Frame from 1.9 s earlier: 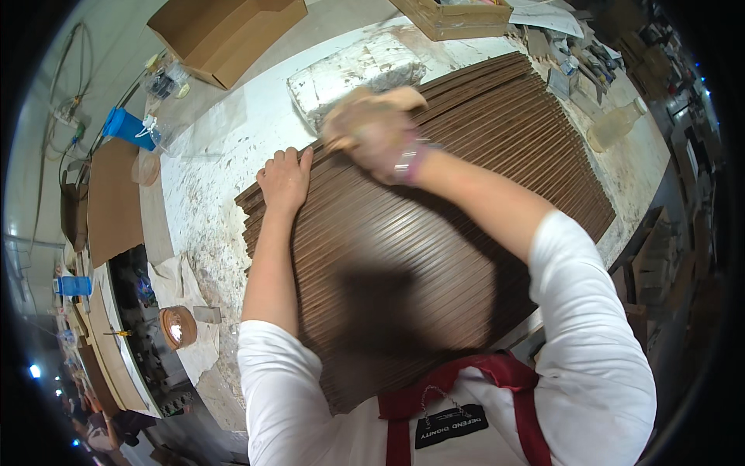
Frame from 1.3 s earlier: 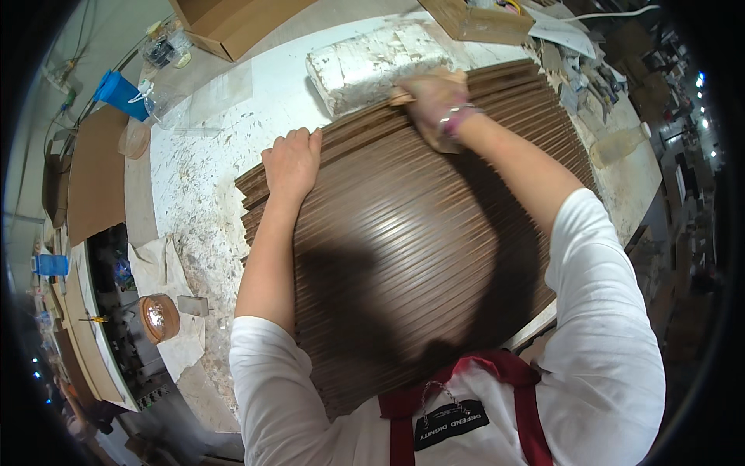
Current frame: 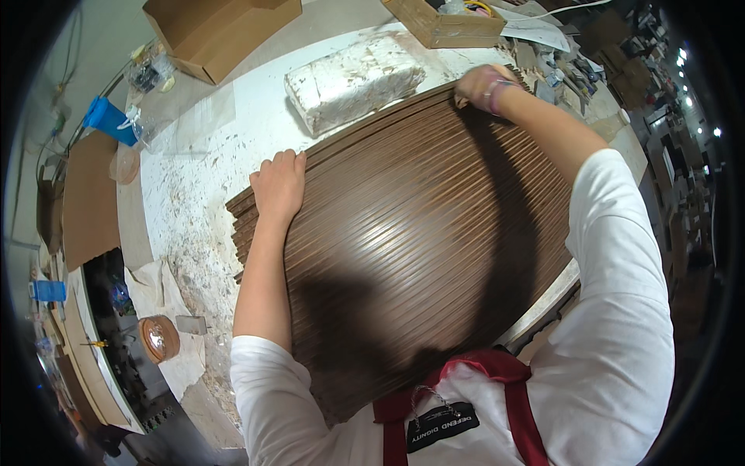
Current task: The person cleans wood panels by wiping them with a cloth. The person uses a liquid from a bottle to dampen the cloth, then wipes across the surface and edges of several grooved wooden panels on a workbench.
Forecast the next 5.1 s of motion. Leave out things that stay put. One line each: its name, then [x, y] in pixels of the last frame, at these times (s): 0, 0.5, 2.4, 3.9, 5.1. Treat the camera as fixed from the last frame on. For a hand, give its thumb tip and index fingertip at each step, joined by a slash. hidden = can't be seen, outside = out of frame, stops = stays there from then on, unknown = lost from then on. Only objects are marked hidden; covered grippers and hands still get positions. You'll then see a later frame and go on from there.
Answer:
tan cloth rag: [475, 87] [506, 146] [608, 214] [607, 190] [607, 204]
clear plastic bottle: [608, 128] [608, 128] [608, 128] [611, 150] [600, 135]
left hand: [302, 157]/[293, 166] [295, 156]/[283, 145] [621, 188]/[616, 181] [602, 143]/[615, 148] [581, 149]/[572, 113]
right hand: [474, 90]/[472, 93] [502, 167]/[505, 143] [602, 224]/[599, 204] [615, 197]/[610, 184] [608, 217]/[611, 201]

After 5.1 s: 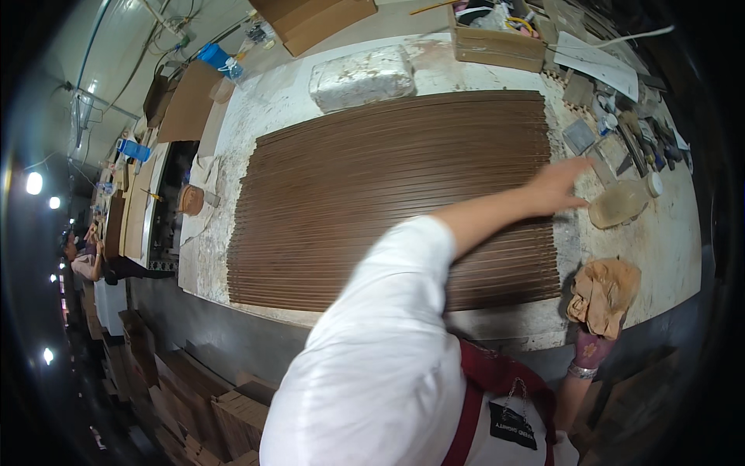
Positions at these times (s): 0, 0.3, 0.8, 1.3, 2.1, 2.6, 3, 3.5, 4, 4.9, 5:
tan cloth rag: [603, 296] [547, 183] [413, 98] [350, 108] [339, 109] [383, 102] [427, 97] [398, 112] [378, 108] [423, 110] [412, 112]
bunch of brown wooden slats: [393, 105] [393, 105] [393, 117] [391, 123] [396, 128] [396, 127] [402, 125] [400, 128] [399, 124] [412, 116] [412, 116]
left hand: [578, 204]/[583, 156] [291, 116]/[282, 103] [296, 129]/[295, 129] [294, 129]/[293, 132] [291, 129]/[290, 133] [290, 129]/[290, 133] [291, 129]/[288, 134] [295, 128]/[291, 133] [293, 129]/[290, 134] [324, 123]/[319, 126] [323, 124]/[318, 125]
right hand: [594, 311]/[610, 296] [578, 192]/[567, 174] [397, 113]/[403, 108] [350, 114]/[355, 107] [335, 118]/[343, 111] [379, 104]/[388, 103] [419, 104]/[427, 104] [395, 123]/[400, 121] [364, 110]/[368, 109] [420, 117]/[417, 116] [404, 119]/[399, 118]

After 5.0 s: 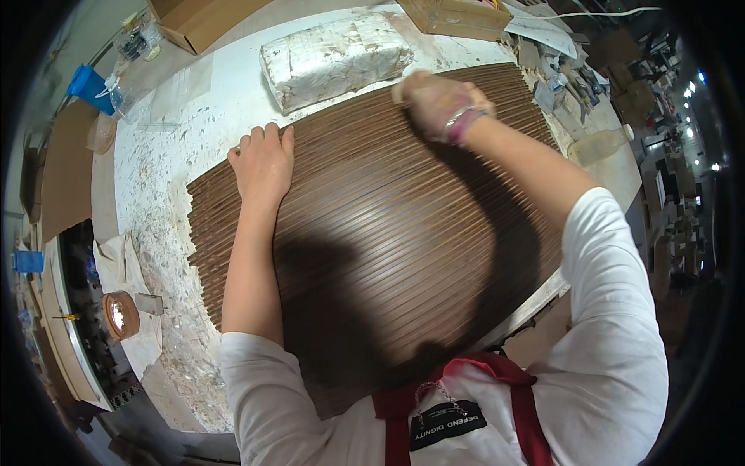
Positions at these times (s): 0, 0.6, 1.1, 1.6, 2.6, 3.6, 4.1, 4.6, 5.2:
tan cloth rag: [428, 96] [365, 122] [440, 102] [503, 94] [505, 85] [318, 129] [261, 141] [262, 166] [338, 122]
left hand: [288, 132]/[274, 138] [283, 133]/[275, 136] [279, 132]/[275, 137] [278, 130]/[273, 137] [278, 133]/[273, 135] [202, 175]/[204, 181] [201, 173]/[205, 177] [207, 170]/[209, 177] [198, 174]/[199, 182]
right hand: [419, 105]/[405, 105] [359, 142]/[352, 138] [414, 99]/[408, 113] [473, 83]/[471, 93] [478, 78]/[473, 81] [308, 149]/[302, 153] [253, 163]/[247, 157] [248, 192]/[246, 190] [324, 138]/[323, 134]

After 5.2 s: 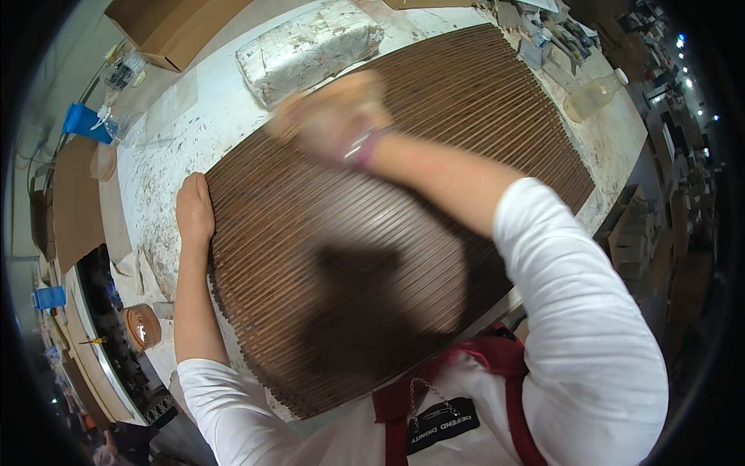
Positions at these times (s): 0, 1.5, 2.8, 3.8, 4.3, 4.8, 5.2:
tan cloth rag: [332, 103] [491, 86] [452, 71] [515, 72] [469, 56] [316, 89] [344, 62]
bunch of brown wooden slats: [338, 84] [338, 84] [338, 84] [338, 84] [338, 84] [338, 84] [326, 94]
left hand: [202, 171]/[205, 179] [376, 138]/[356, 149] [254, 143]/[241, 142] [340, 108]/[311, 88] [213, 178]/[203, 166] [207, 181]/[207, 173] [203, 170]/[208, 176]
right hand: [319, 120]/[319, 117] [458, 88]/[456, 79] [395, 86]/[397, 87] [504, 74]/[507, 60] [462, 55]/[458, 40] [288, 113]/[290, 116] [353, 75]/[338, 60]

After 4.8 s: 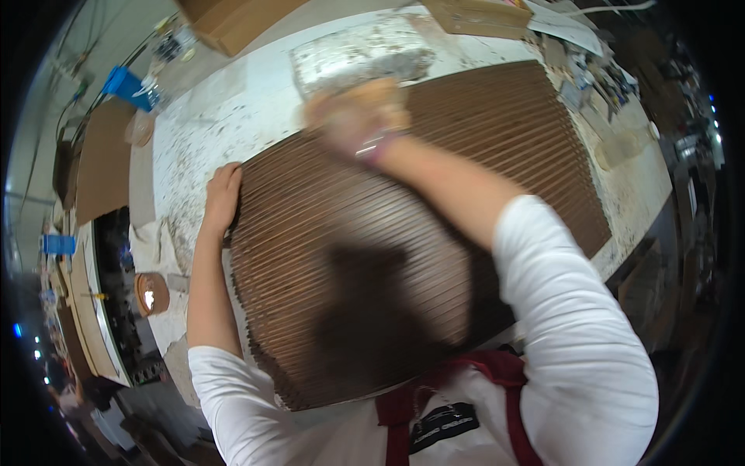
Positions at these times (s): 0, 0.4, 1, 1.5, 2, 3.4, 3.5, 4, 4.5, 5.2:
tan cloth rag: [359, 103] [388, 82] [328, 114] [273, 135] [250, 148] [336, 101] [335, 101] [278, 101] [318, 109] [270, 136]
bunch of brown wooden slats: [407, 90] [361, 109] [351, 110] [348, 108] [335, 111] [341, 109] [343, 108] [352, 100] [350, 105] [357, 102]
left hand: [241, 172]/[242, 164] [239, 161]/[243, 167] [230, 173]/[231, 170] [233, 174]/[232, 171] [234, 174]/[235, 169] [233, 177]/[232, 173] [233, 177]/[231, 173] [231, 177]/[228, 172] [232, 180]/[232, 169] [226, 186]/[226, 173]
right hand: [329, 122]/[330, 125] [395, 95]/[382, 79] [333, 121]/[323, 109] [260, 147]/[253, 155] [245, 156]/[241, 164] [328, 110]/[324, 111] [337, 103]/[338, 104] [280, 104]/[272, 101] [280, 133]/[280, 141] [225, 180]/[219, 175]

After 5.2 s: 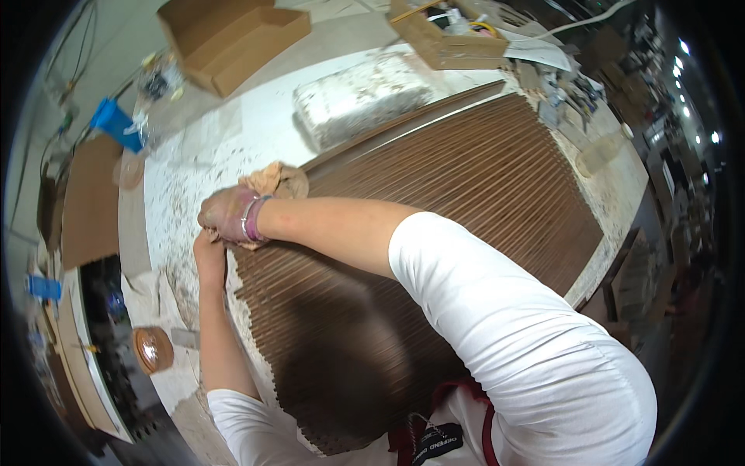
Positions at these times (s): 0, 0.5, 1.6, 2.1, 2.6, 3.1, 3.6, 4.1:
tan cloth rag: [265, 186] [505, 179] [455, 108] [428, 120] [384, 139] [406, 128] [443, 112] [494, 97]
bunch of brown wooden slats: [349, 147] [369, 137] [379, 138] [378, 145] [372, 143] [377, 138] [376, 141] [384, 133]
left hand: [220, 241]/[219, 227] [285, 180]/[275, 182] [321, 166]/[314, 177] [321, 164]/[313, 176] [314, 162]/[309, 172] [314, 164]/[307, 173] [304, 168]/[297, 176] [296, 168]/[286, 185]
right hand: [222, 235]/[215, 230] [520, 186]/[518, 170] [421, 118]/[415, 122] [393, 127]/[387, 131] [350, 151]/[335, 152] [370, 136]/[364, 135] [428, 107]/[425, 114] [470, 95]/[464, 92]

